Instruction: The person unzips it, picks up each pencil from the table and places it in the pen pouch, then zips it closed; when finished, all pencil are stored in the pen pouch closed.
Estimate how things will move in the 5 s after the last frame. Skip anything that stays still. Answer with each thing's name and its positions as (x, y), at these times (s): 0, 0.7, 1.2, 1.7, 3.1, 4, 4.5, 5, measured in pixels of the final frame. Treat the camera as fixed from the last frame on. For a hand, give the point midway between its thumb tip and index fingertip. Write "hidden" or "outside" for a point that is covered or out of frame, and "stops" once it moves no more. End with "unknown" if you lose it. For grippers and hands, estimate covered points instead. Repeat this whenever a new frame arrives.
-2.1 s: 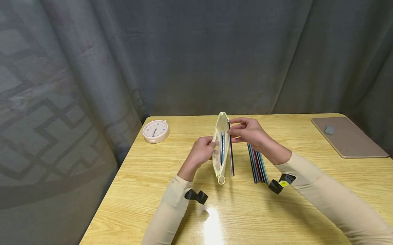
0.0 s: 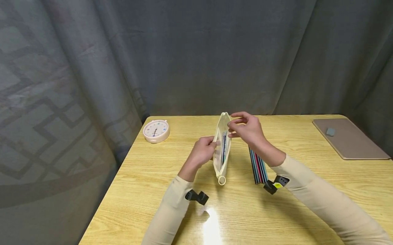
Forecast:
light blue pencil: (264, 165) (264, 165) (264, 165) (264, 165) (264, 165) (267, 164) (261, 158) (250, 144)
right hand: (233, 120) (252, 137) (260, 143) (262, 148) (263, 153) (265, 155) (262, 144) (252, 130)

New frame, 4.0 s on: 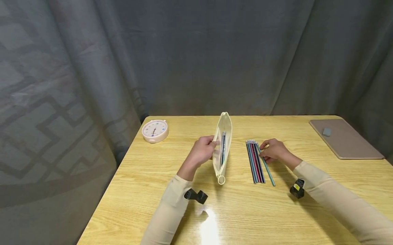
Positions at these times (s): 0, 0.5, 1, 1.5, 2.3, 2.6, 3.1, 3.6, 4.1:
light blue pencil: (266, 164) (261, 158) (250, 145) (240, 141) (227, 136) (225, 137) (223, 138) (222, 148) (222, 148)
right hand: (264, 154) (261, 144) (253, 131) (244, 127) (234, 122) (232, 123) (229, 125) (234, 122) (253, 130)

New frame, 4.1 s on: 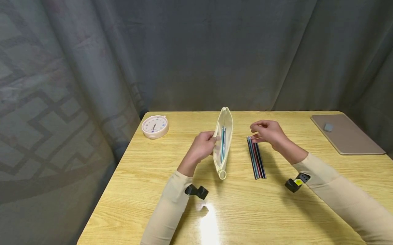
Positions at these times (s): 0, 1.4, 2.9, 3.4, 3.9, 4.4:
dark blue pencil: (260, 158) (260, 158) (256, 150) (246, 145) (236, 140) (228, 136)
right hand: (255, 126) (262, 148) (257, 135) (248, 131) (239, 125) (234, 121)

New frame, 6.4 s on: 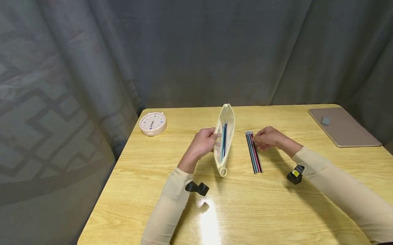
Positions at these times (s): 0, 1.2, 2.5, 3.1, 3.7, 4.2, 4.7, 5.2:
gray pencil: (257, 152) (257, 152) (252, 144) (247, 140) (240, 137) (233, 131) (229, 128) (227, 130)
right hand: (257, 141) (258, 143) (254, 131) (248, 127) (243, 124) (238, 118) (235, 116) (232, 120)

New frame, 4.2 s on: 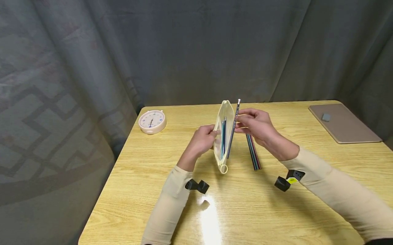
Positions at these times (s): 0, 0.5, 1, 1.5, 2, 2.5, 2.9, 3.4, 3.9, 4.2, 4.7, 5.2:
gray pencil: (233, 129) (229, 126) (227, 128) (225, 139) hidden hidden hidden hidden hidden hidden hidden hidden
red pencil: (255, 150) (255, 150) (255, 150) (255, 150) (255, 150) (255, 150) (255, 150) (255, 149) (255, 149) (257, 150) (256, 149) (250, 141)
right hand: (239, 116) (235, 114) (233, 118) (248, 117) (257, 135) (256, 138) (255, 139) (256, 140) (256, 140) (256, 141) (256, 140) (251, 129)

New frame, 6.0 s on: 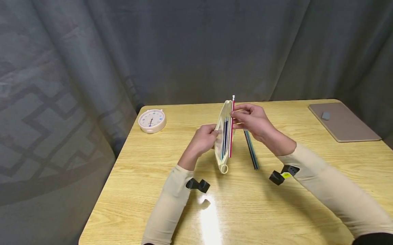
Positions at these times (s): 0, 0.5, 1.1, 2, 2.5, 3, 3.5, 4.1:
red pencil: (232, 127) (227, 126) (227, 125) (224, 136) stops
right hand: (235, 112) (231, 111) (231, 111) (243, 110) (252, 127) (254, 136) (253, 139) (254, 140)

